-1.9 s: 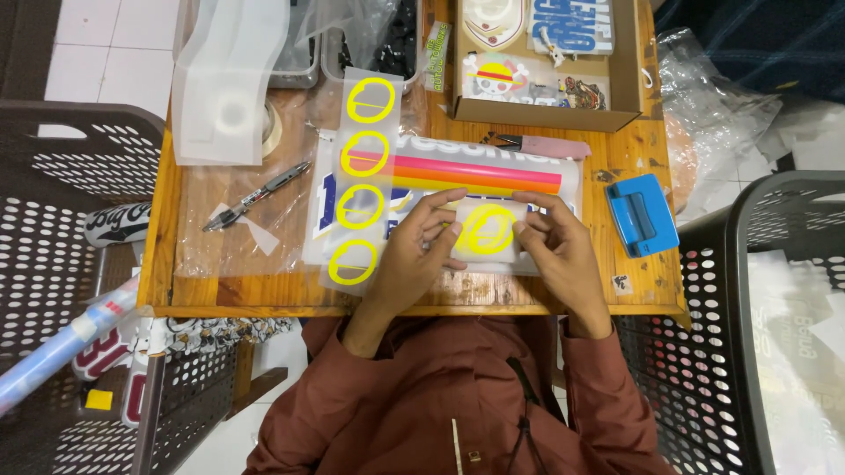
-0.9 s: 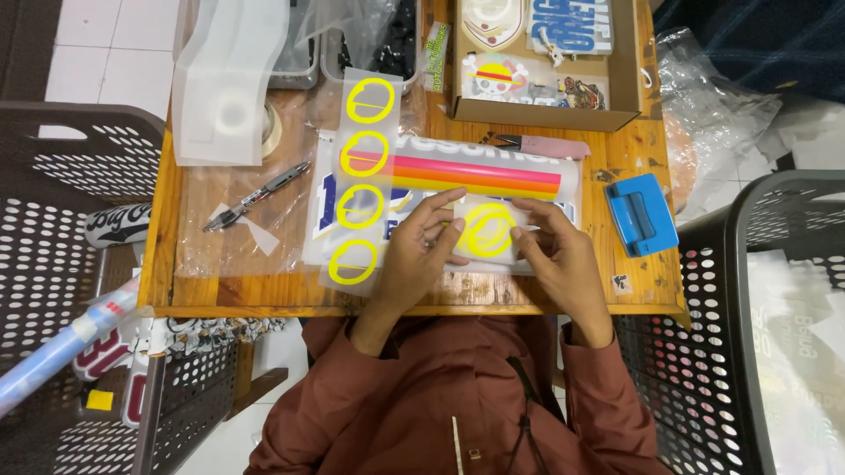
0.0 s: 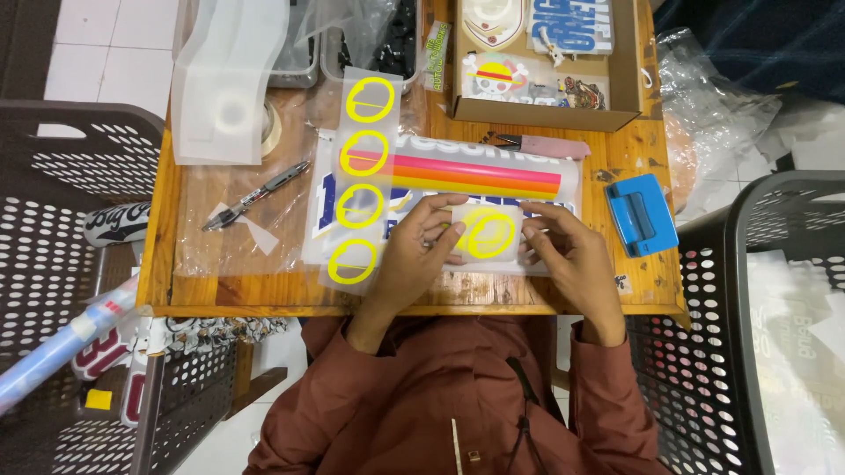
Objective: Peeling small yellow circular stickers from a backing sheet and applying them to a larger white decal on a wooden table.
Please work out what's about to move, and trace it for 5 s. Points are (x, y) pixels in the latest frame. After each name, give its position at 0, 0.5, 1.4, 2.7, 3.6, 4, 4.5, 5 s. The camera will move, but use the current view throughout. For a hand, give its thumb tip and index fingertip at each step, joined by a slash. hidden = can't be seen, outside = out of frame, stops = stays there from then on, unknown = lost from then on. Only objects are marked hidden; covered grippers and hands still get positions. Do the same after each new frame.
small stack of yellow circle sticker squares: (487, 234) (486, 233) (479, 230) (481, 234) (482, 234) (483, 231) (473, 224) (472, 225)
single yellow circle sticker square: (492, 234) (491, 233) (505, 233) hidden hidden hidden (549, 227) (563, 230)
left hand: (459, 228)/(466, 198) (459, 226)/(460, 200) (456, 226)/(458, 199) (460, 229)/(461, 198) (460, 229)/(466, 197) (462, 233)/(466, 193) (446, 229)/(449, 213) (446, 229)/(451, 215)
right hand: (529, 231)/(522, 203) (521, 234)/(533, 227) (520, 234)/(535, 203) (506, 235)/(510, 211) (505, 234)/(518, 225) (508, 233)/(522, 222) (555, 227)/(578, 209) (545, 242)/(586, 209)

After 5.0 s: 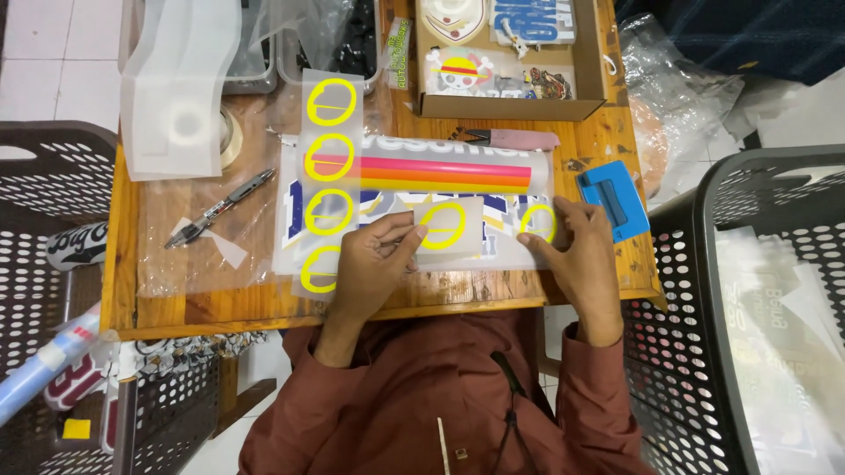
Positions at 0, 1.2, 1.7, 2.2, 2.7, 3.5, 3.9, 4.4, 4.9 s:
small stack of yellow circle sticker squares: (445, 227) (461, 238) (461, 241) (465, 239) (464, 239) (464, 236) (463, 237) (455, 232) (444, 233)
single yellow circle sticker square: (536, 226) (487, 226) hidden hidden hidden hidden hidden hidden hidden
left hand: (419, 233)/(423, 218) (432, 243)/(439, 230) (432, 246)/(439, 229) (435, 247)/(441, 230) (433, 245)/(440, 227) (431, 241)/(440, 227) (431, 242)/(440, 226) (424, 239)/(432, 221) (426, 235)/(431, 231)
right hand: (519, 238)/(557, 204) (483, 243)/(496, 218) (475, 250)/(462, 238) (464, 252)/(481, 195) (471, 239)/(475, 218) (475, 242)/(484, 235) (468, 244)/(478, 233) (479, 238)/(483, 231) (466, 236)/(485, 211)

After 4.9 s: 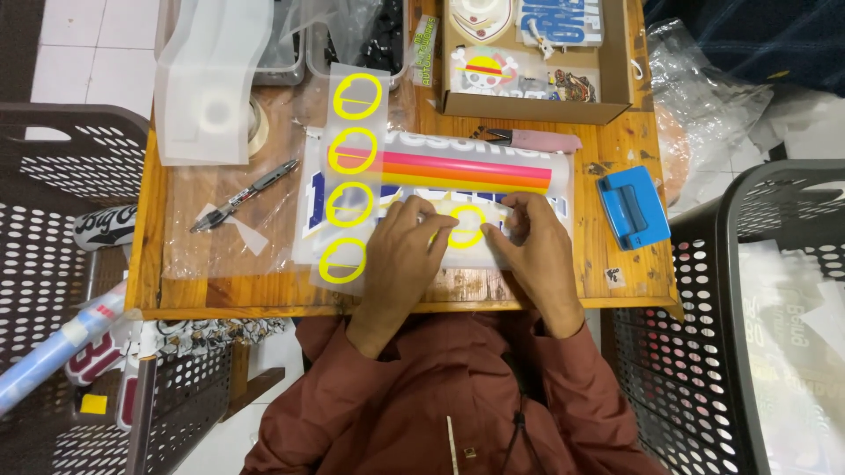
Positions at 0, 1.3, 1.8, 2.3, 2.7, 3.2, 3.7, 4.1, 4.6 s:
small stack of yellow circle sticker squares: (465, 227) (462, 224) (461, 225) (463, 227) (463, 227) (465, 229) (478, 230) (508, 227) (488, 233)
single yellow circle sticker square: hidden (446, 228) (444, 228) (445, 231) (444, 230) (448, 232) (457, 230) (439, 209) (461, 217)
left hand: (447, 228)/(452, 224) (455, 245)/(435, 203) (451, 246)/(430, 198) (454, 248)/(438, 219) (454, 247)/(438, 198) (455, 252)/(451, 202) (446, 231)/(451, 204) (422, 213)/(420, 185) (436, 221)/(445, 197)
right hand: (486, 231)/(507, 207) (487, 235)/(478, 201) (481, 239)/(475, 196) (473, 239)/(472, 201) (474, 243)/(475, 210) (476, 243)/(474, 200) (498, 233)/(495, 205) (533, 231)/(533, 207) (512, 235)/(510, 212)

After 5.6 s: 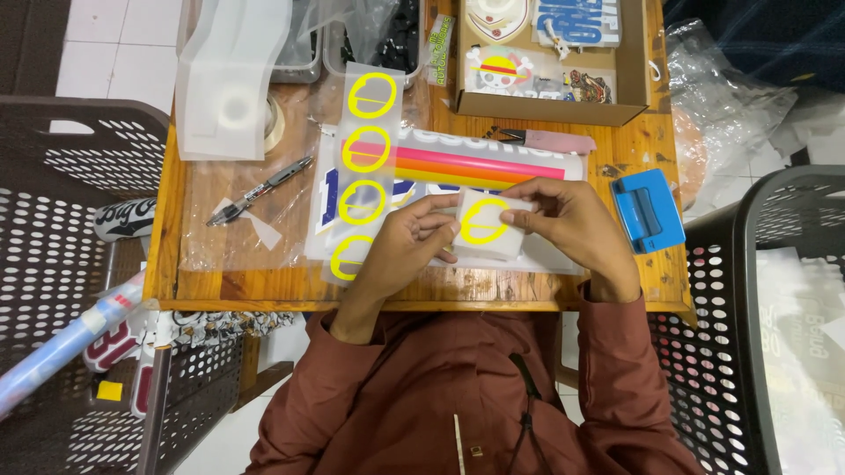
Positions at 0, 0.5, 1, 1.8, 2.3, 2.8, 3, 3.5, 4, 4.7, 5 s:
left hand: (454, 229)/(463, 201) (454, 226)/(460, 205) (455, 228)/(462, 207) (453, 217)/(452, 198) (460, 220)/(458, 190) (458, 219)/(458, 179) (457, 218)/(457, 179) (461, 225)/(459, 182) (461, 224)/(470, 220) (471, 224)/(478, 216) (438, 203)/(443, 188)
right hand: (509, 223)/(506, 198) (509, 225)/(506, 199) (507, 227)/(504, 191) (508, 210)/(510, 194) (508, 214)/(508, 185) (503, 218)/(497, 180) (503, 218)/(497, 180) (506, 214)/(500, 188) (499, 215)/(495, 192) (586, 151)/(574, 135) (588, 148)/(574, 131)

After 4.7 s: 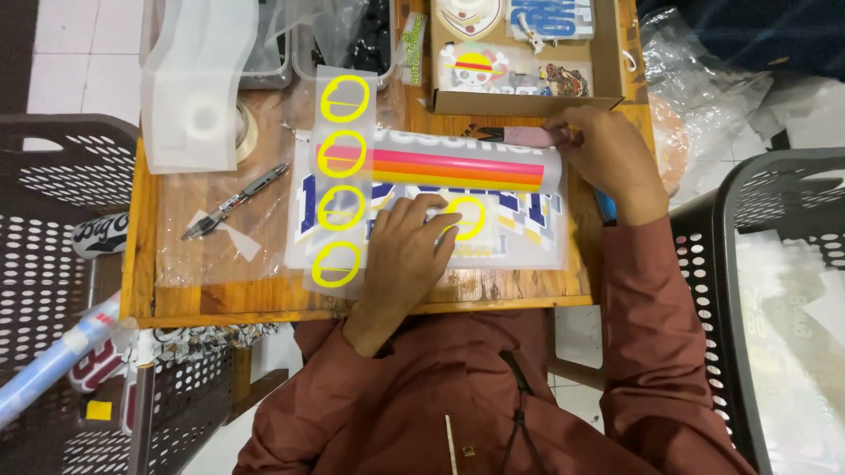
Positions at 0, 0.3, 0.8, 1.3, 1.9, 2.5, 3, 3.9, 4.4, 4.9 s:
strip of four yellow circle stickers: (341, 181) (341, 181) (345, 183) (347, 175) (396, 153) (416, 167) (431, 180) stops
pink thread snips: (524, 136) (525, 133) (534, 117) (590, 66) (507, 47) (493, 117) (487, 130) stops
left hand: (453, 226)/(460, 218) (418, 207)/(423, 191) (338, 160)/(324, 104) (342, 144)/(352, 119) (405, 113)/(407, 46) (420, 133)/(424, 66) (437, 150)/(446, 80) (435, 150)/(442, 83) stops
right hand: (564, 149)/(552, 134) (566, 146)/(552, 129) (565, 126)/(559, 107) (613, 120)/(614, 96) (530, 34)/(503, 78) (506, 126)/(492, 118) (494, 137)/(483, 141) stops

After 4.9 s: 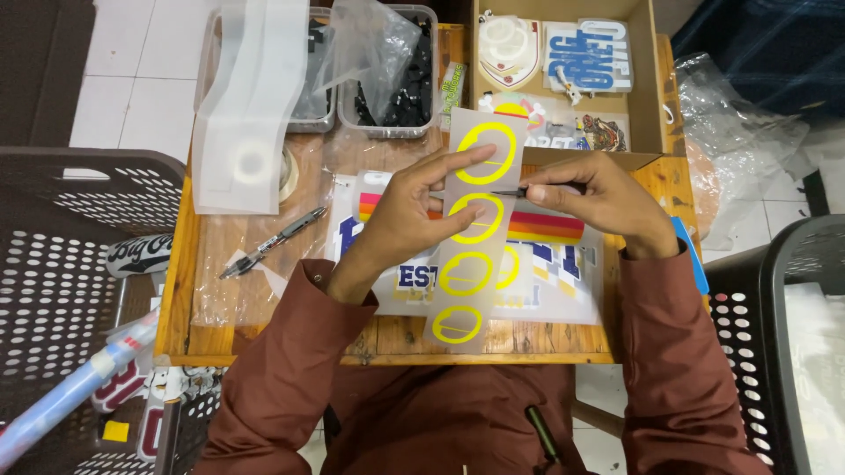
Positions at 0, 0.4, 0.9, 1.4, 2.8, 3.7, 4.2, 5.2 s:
strip of four yellow circle stickers: (471, 236) (472, 238) (475, 239) (477, 241) (480, 248) (482, 251) stops
pink thread snips: (527, 191) (526, 192) (525, 192) (524, 194) (513, 196) (509, 197) (509, 197) (497, 198)
left hand: (478, 212)/(488, 151) (481, 214)/(491, 152) (486, 217)/(495, 151) (489, 219)/(496, 149) (491, 230)/(498, 161) (496, 231)/(503, 163) stops
right hand: (538, 196)/(519, 196) (537, 196)/(518, 199) (536, 195)/(517, 199) (539, 197)/(521, 198) (521, 199)/(512, 209) (520, 198)/(519, 211) (520, 199)/(520, 211) (507, 198)/(508, 206)

